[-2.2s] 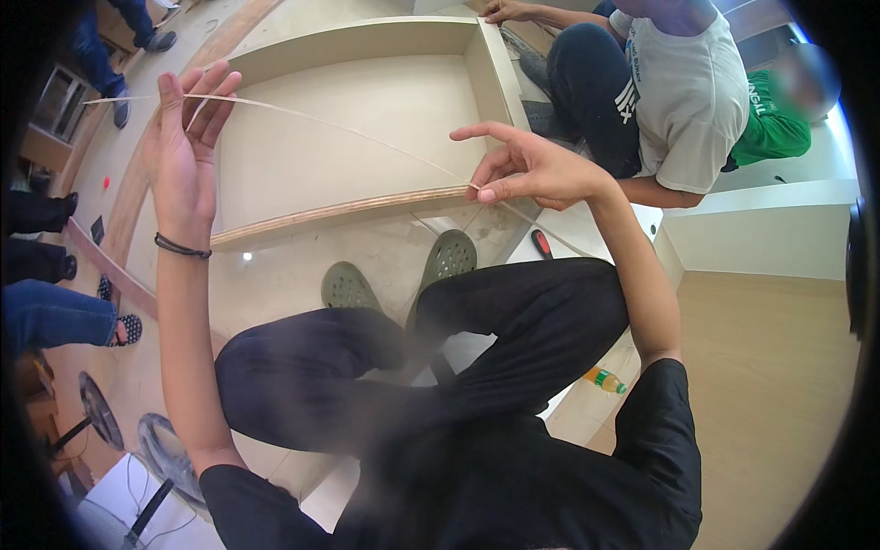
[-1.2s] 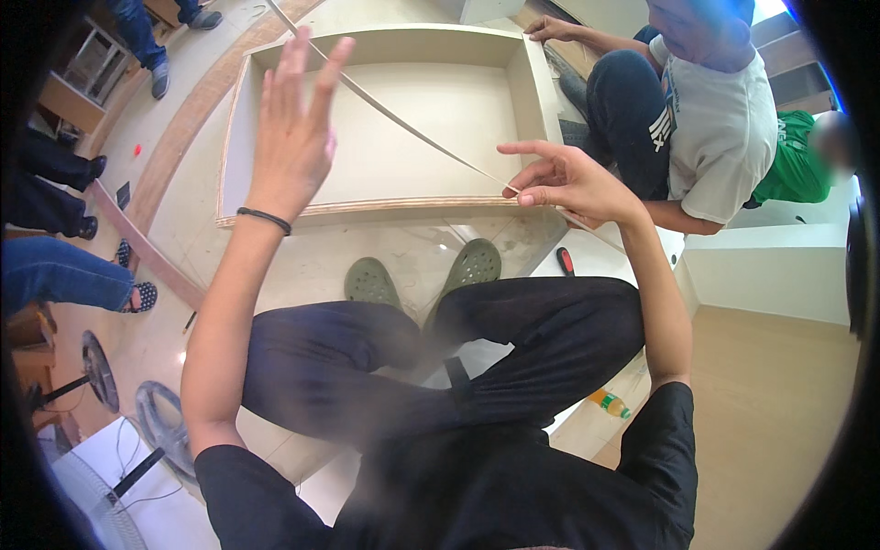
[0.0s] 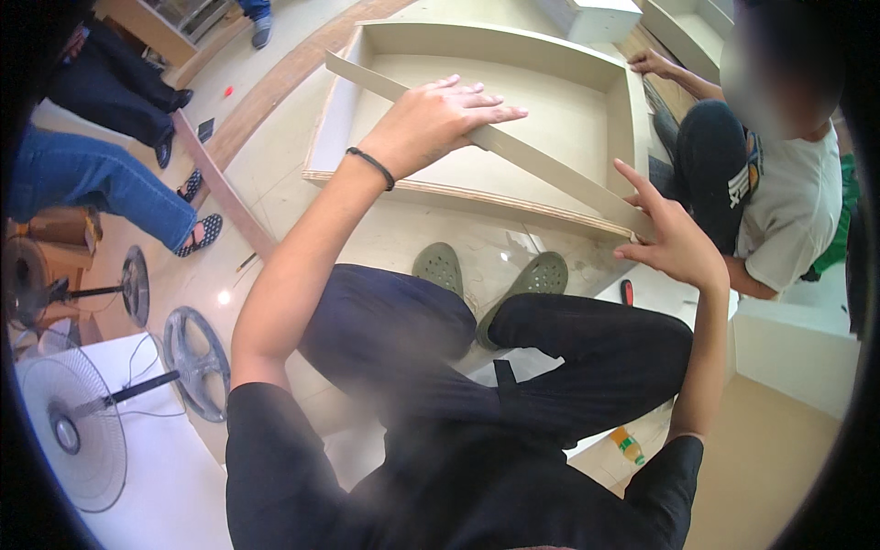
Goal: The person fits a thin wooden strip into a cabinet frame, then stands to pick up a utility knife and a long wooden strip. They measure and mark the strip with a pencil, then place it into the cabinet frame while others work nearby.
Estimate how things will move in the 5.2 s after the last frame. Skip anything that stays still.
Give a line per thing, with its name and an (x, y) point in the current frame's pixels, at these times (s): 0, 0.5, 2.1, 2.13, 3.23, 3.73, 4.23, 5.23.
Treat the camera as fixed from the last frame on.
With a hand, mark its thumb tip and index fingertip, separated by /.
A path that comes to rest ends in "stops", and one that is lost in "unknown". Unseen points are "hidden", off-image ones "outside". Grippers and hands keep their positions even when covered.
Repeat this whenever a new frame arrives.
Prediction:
thin beige wooden edging strip: (523, 155) (517, 148) (572, 160) (567, 157) (517, 152) (527, 154) (535, 155) (541, 171)
left hand: (475, 138)/(524, 109) (452, 145)/(454, 109) (347, 97)/(356, 64) (356, 94)/(365, 62) (425, 116)/(424, 111) (420, 123)/(426, 104) (415, 123)/(420, 107) (415, 134)/(424, 113)
right hand: (625, 251)/(619, 158) (633, 217)/(633, 180) (649, 225)/(653, 207) (649, 227)/(654, 208) (647, 246)/(657, 229) (644, 239)/(652, 215) (643, 233)/(647, 205) (651, 242)/(648, 219)

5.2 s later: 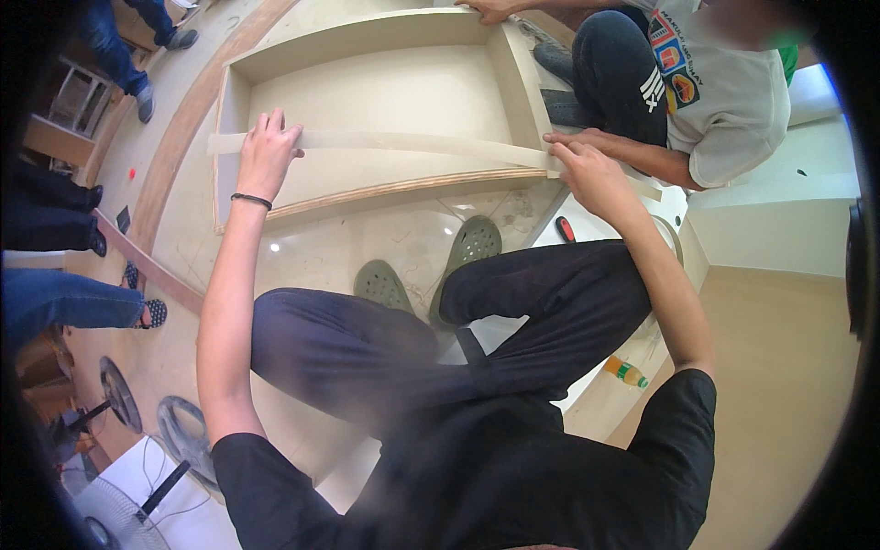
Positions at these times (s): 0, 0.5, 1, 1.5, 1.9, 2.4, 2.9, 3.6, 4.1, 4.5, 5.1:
thin beige wooden edging strip: (426, 143) (425, 139) (429, 117) (419, 156) (364, 196) (353, 177) (356, 182) (363, 190) (322, 197) (300, 191) (314, 169)
left hand: (295, 153)/(297, 129) (274, 156)/(277, 132) (229, 103)/(229, 75) (213, 111)/(209, 101) (180, 130)/(181, 119) (212, 134)/(204, 131) (212, 137)/(207, 138) (204, 146)/(187, 147) (184, 179)/(171, 176) (175, 183)/(165, 180) (180, 156)/(172, 156)
right hand: (568, 173)/(557, 151) (577, 172)/(569, 146) (600, 203)/(600, 177) (560, 239)/(559, 214) (501, 257)/(502, 227) (529, 262)/(534, 222) (550, 264)/(548, 234) (555, 262)/(558, 228) (535, 255)/(534, 227) (499, 238)/(492, 210) (487, 220)/(484, 196)

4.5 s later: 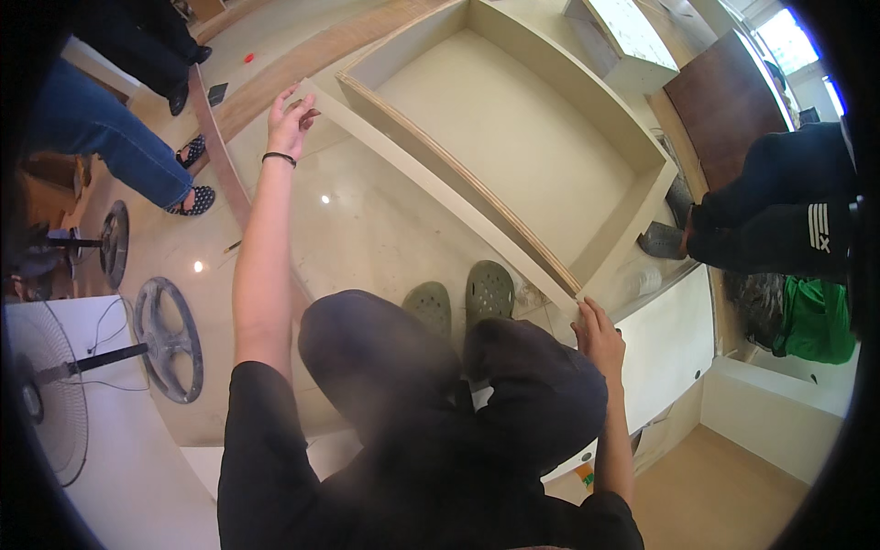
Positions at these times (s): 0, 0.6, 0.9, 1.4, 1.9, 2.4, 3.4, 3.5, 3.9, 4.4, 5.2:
thin beige wooden edging strip: (443, 191) (459, 176) (472, 171) (464, 193) (457, 193) (449, 167) (456, 155) (456, 156) stops
left hand: (311, 97)/(300, 88) (323, 75)/(313, 69) (321, 66)/(315, 63) (311, 74)/(309, 72) (308, 79)/(304, 76) (338, 81)/(329, 75) (337, 66)/(335, 65) (336, 68)/(335, 66) (334, 69)/(333, 67) (334, 74)/(332, 73) (333, 77)/(331, 75)
right hand: (578, 327)/(586, 302) (577, 307)/(586, 286) (587, 285)/(596, 263) (571, 286)/(582, 272) (574, 299)/(584, 289) (581, 304)/(590, 292) (592, 298)/(597, 287) stops

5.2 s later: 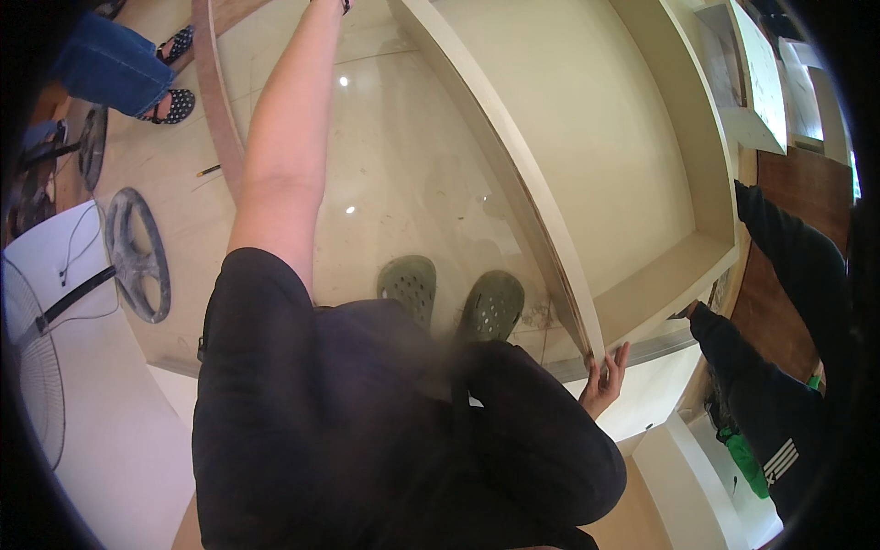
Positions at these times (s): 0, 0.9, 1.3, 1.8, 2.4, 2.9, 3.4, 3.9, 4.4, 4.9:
thin beige wooden edging strip: (520, 151) (526, 176) (516, 173) (517, 178) (518, 178) (507, 174) (533, 197) (535, 202) (535, 205) (544, 223)
left hand: outside outside outside outside outside (482, 101)/(516, 74) (489, 135)/(511, 129) stops
right hand: (594, 361)/(604, 353) (589, 360)/(601, 351) (584, 357)/(597, 348) (581, 356)/(596, 345) stops

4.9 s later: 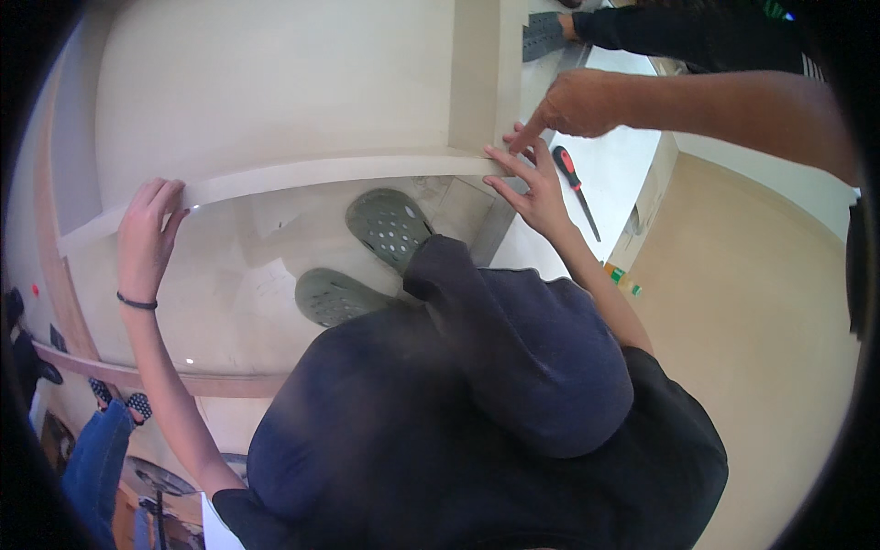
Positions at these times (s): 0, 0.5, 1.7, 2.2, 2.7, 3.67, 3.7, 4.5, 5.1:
thin beige wooden edging strip: (282, 176) (312, 170) (325, 168) stops
left hand: (178, 211)/(175, 186) (259, 197)/(258, 133) (302, 184)/(317, 157) stops
right hand: (490, 183)/(488, 153) (507, 184)/(504, 157) (510, 180)/(509, 161) (509, 179)/(508, 158) (504, 163)/(499, 149) (507, 167)/(501, 165) (508, 166)/(501, 166) (509, 162)/(511, 143) (516, 163)/(515, 146)

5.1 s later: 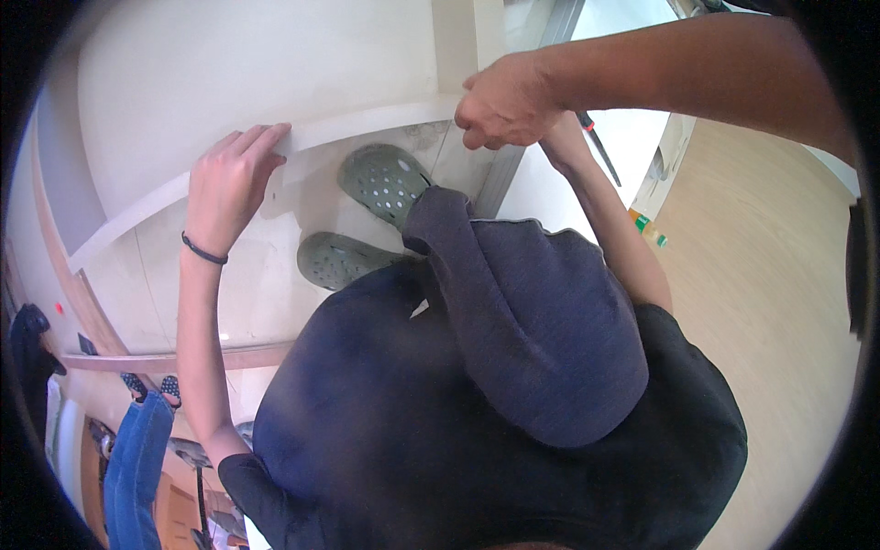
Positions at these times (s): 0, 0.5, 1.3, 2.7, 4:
thin beige wooden edging strip: (291, 137) (287, 138) (207, 154) hidden hidden
left hand: (274, 160)/(283, 127) (275, 160)/(285, 127) (179, 243)/(104, 213) unknown
right hand: (512, 104)/(511, 86) (503, 124)/(508, 95) (493, 128)/(491, 106) unknown

